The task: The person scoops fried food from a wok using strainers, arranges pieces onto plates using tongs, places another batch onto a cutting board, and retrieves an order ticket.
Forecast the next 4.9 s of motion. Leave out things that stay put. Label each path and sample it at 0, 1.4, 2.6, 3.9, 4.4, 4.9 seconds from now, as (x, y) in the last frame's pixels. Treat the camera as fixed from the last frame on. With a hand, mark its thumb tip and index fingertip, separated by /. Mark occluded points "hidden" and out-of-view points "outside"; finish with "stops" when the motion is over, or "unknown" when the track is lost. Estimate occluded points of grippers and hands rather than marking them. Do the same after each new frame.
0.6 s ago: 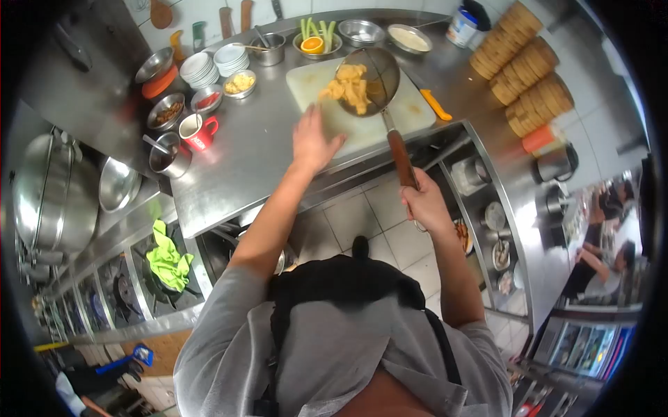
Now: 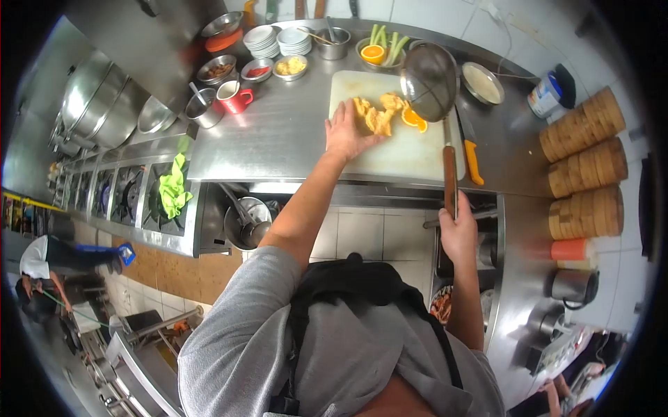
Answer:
wooden-handled metal strainer: (430, 85) (129, 188) (140, 178) (140, 178) hidden hidden
left hand: (381, 139)/(348, 96) (156, 238)/(160, 239) (313, 234)/(313, 231) (349, 319)/(344, 315) (405, 206)/(401, 200) (404, 187)/(393, 178)
right hand: (444, 209)/(457, 191) (317, 312)/(324, 304) (414, 315)/(418, 311) (393, 392)/(397, 386) (497, 308)/(519, 299) (494, 303)/(520, 291)

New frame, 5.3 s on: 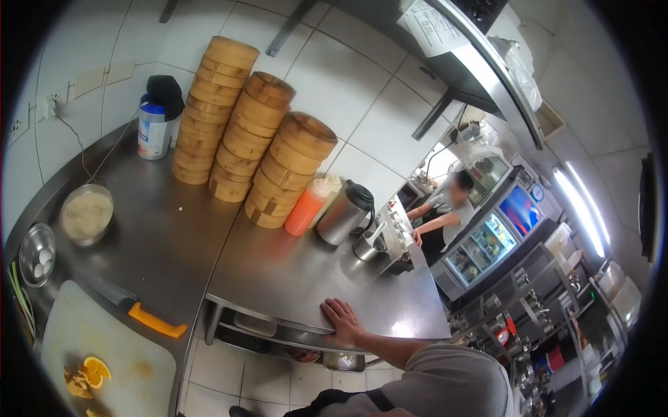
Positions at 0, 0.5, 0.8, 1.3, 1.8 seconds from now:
left hand: (170, 376)/(159, 379) (167, 385)/(158, 386) (165, 390)/(156, 388) outside outside
right hand: (326, 333)/(324, 301) (327, 333)/(324, 301) (327, 333)/(325, 301) (323, 328)/(323, 299) (415, 36)/(403, 41)

